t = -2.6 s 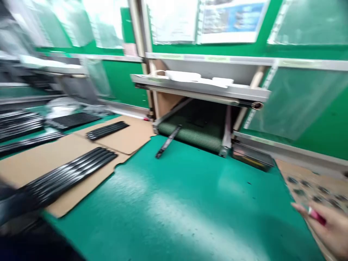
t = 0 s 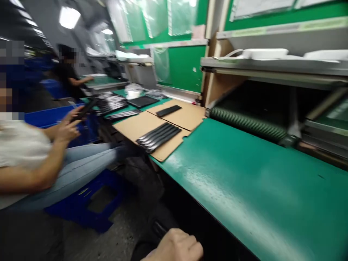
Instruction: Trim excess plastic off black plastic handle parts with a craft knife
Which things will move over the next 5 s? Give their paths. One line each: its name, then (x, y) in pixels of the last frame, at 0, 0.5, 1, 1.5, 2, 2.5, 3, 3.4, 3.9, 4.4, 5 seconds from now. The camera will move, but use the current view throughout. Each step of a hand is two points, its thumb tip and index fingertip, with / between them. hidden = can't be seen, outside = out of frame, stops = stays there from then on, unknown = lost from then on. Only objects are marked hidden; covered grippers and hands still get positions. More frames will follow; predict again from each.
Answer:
pink-handled craft knife: hidden hidden outside outside outside outside (214, 245) (213, 234) (204, 226) (201, 226) (204, 216)
black plastic handle part: (161, 231) (180, 257) (187, 225) (184, 230) (183, 230) (183, 233) (184, 254) (186, 239) (186, 225) (186, 228) (180, 219)
left hand: (200, 254)/(194, 260) outside (209, 248)/(208, 251) (207, 246)/(207, 247) (206, 245)/(207, 245) (209, 254)/(208, 248) (193, 260)/(191, 244) (195, 239)/(197, 237) (193, 226)/(198, 229) (194, 226)/(195, 234) (192, 218)/(193, 215)

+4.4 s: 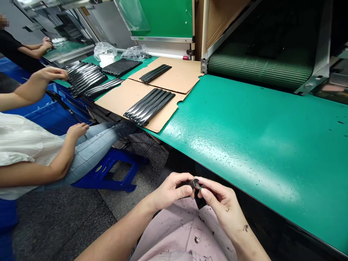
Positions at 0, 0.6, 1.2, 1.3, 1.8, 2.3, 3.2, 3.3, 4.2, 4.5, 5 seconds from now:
pink-handled craft knife: (201, 188) (204, 178) (196, 182) (195, 183) (233, 190) (254, 180) (215, 170) (216, 174) (217, 175) (215, 174) (215, 178)
black plastic handle part: (190, 185) (184, 180) (185, 178) (183, 179) (211, 168) (200, 140) (188, 137) (188, 140) (185, 140) stops
left hand: (193, 191)/(197, 194) (192, 182)/(193, 179) (186, 176)/(190, 175) (188, 182)/(191, 180) (210, 167)/(229, 160) (192, 125)/(199, 121) (205, 140)/(201, 128) (205, 141)/(200, 130) (189, 126)/(192, 120) (192, 129)/(198, 124) (188, 128)/(194, 123)
right hand: (202, 189)/(196, 179) (203, 180)/(198, 170) (197, 184)/(191, 173) (199, 184)/(191, 174) (212, 174)/(212, 167) (221, 165)/(223, 162) (187, 185)/(203, 174) (187, 189)/(205, 179) (191, 186)/(211, 182) (190, 192)/(208, 181) (193, 182)/(209, 182)

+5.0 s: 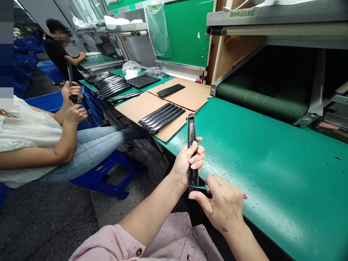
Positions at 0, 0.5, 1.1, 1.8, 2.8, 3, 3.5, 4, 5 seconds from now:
pink-handled craft knife: (215, 191) (205, 191) (213, 192) (217, 196) (210, 191) (210, 193) (208, 187) (231, 186) (222, 179)
black plastic handle part: (192, 154) (194, 151) (190, 151) (197, 156) (198, 157) (202, 157) (196, 154) (195, 161) (193, 159)
left hand: (196, 142)/(202, 139) (194, 141)/(202, 144) (193, 139)/(197, 154) (202, 145)/(201, 161) (196, 143)/(213, 155) (201, 143)/(217, 155) (196, 139)/(208, 150) (193, 142)/(203, 151) (199, 142)/(200, 151)
right hand: (195, 191)/(209, 195) (193, 190)/(201, 205) (208, 190)/(204, 182) (207, 192)/(206, 197) (206, 192)/(214, 205) (206, 192)/(212, 207) (201, 188)/(207, 196) (215, 187)/(207, 187) (217, 177)/(219, 170)

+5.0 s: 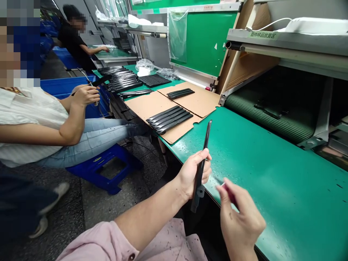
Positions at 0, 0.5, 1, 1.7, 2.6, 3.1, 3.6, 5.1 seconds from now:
pink-handled craft knife: (228, 191) (242, 173) (223, 170) (213, 188) (211, 193) (244, 159) (255, 174) (233, 190)
black plastic handle part: (202, 166) (187, 163) (175, 171) (196, 160) (196, 166) (207, 180) (212, 185) (204, 187)
left hand: (210, 150)/(209, 159) (209, 163)/(208, 166) (207, 161)/(208, 161) (197, 137)/(204, 149) (196, 143)/(203, 155) (215, 161)/(211, 177) (206, 196)/(203, 194) (202, 196)/(202, 197)
right hand: (223, 188)/(226, 181) (227, 166)/(225, 165) (221, 172)/(220, 164) (200, 191)/(207, 192) (207, 192)/(207, 184) (239, 155)/(239, 150) (250, 174)/(233, 168) (221, 188)/(227, 196)

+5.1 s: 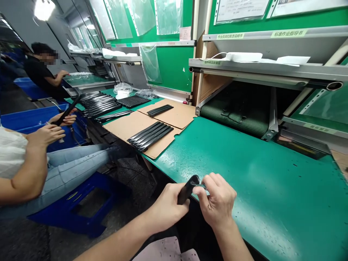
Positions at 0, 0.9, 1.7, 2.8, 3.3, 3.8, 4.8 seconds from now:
pink-handled craft knife: (206, 188) (211, 187) (214, 194) (197, 195) (196, 190) (211, 161) (206, 188)
black plastic handle part: (185, 193) (175, 168) (191, 154) (177, 159) (181, 162) (186, 178) (156, 137)
left hand: (185, 202)/(183, 202) (178, 167)/(181, 173) (190, 143)/(194, 142) (176, 140)/(183, 147) (179, 142)/(186, 151) (186, 157)/(193, 168) (153, 158)/(175, 147)
right hand: (193, 188)/(204, 195) (196, 182)/(206, 195) (196, 183)/(195, 185) (192, 195)/(189, 188) (191, 191)/(190, 184) (205, 160)/(206, 156) (189, 185)/(189, 183)

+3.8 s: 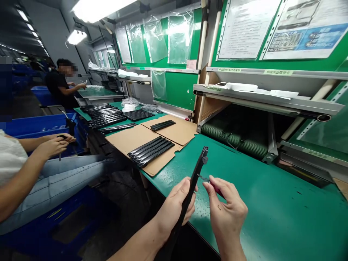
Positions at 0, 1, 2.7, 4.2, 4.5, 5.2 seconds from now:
pink-handled craft knife: (213, 184) (207, 216) (197, 244) hidden (220, 202) (216, 202)
black plastic handle part: (187, 202) (163, 158) (166, 167) (173, 202) (181, 214) (181, 217)
left hand: (189, 178)/(195, 191) (160, 179)/(179, 168) (163, 164)/(176, 162) (177, 204)/(183, 200) (185, 222)/(191, 210) (184, 226)/(189, 209)
right hand: (207, 183)/(208, 178) (191, 210)/(189, 208) (197, 250)/(192, 259) unknown

